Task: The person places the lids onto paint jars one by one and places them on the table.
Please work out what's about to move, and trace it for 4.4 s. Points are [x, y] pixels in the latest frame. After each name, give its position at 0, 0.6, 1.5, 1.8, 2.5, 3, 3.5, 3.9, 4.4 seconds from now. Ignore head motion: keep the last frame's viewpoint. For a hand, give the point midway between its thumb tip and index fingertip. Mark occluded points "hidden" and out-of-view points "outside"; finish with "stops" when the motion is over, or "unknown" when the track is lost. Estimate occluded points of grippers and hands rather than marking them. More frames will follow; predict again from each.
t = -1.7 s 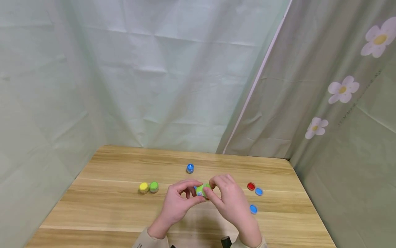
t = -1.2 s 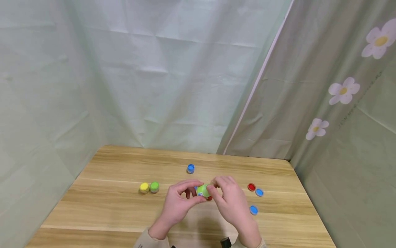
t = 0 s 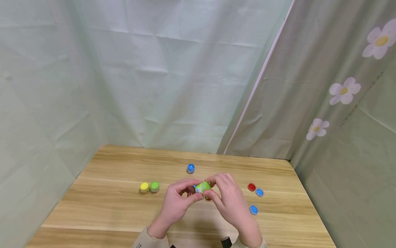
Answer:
green paint jar: [200, 188] [201, 189] [198, 187] [193, 183] [181, 177] [169, 182] [164, 187] stops
green jar lid: [207, 187] [207, 187] [203, 186] [198, 181] [181, 174] [169, 180] [164, 185] stops
left hand: [196, 189] [196, 191] [193, 187] [189, 183] [177, 176] [163, 182] [159, 187] stops
right hand: [197, 189] [198, 190] [202, 178] [209, 176] [213, 177] [221, 178] [228, 179] [233, 180] [236, 180]

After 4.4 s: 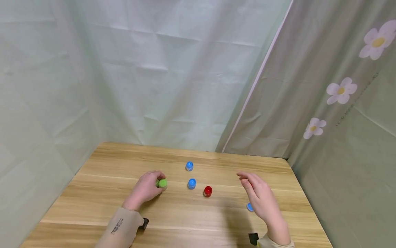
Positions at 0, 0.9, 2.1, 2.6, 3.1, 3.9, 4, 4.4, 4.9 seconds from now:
blue paint jar: [192, 184] [192, 184] [192, 184] [192, 184] [192, 183] [192, 183] [192, 183] [191, 179] [190, 172]
left hand: [157, 185] [161, 179] [190, 187] [183, 182] [184, 183] [186, 184] [187, 185] [185, 181] [185, 174]
right hand: [234, 177] [238, 178] [248, 180] [250, 184] [249, 198] [247, 204] [246, 205] [243, 208] [241, 205]

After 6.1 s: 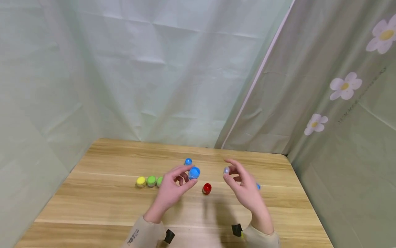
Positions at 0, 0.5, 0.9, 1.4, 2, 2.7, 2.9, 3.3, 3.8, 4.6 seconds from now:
blue paint jar: [194, 174] [198, 177] stops
blue jar lid: [226, 171] [217, 172] [216, 170] [212, 174] [207, 177] stops
left hand: [189, 174] [194, 178] [194, 178] [195, 179] stops
right hand: [217, 170] [208, 172] [206, 171] [201, 174] [198, 178] [198, 180] [198, 180] [197, 180] [198, 182] [203, 175]

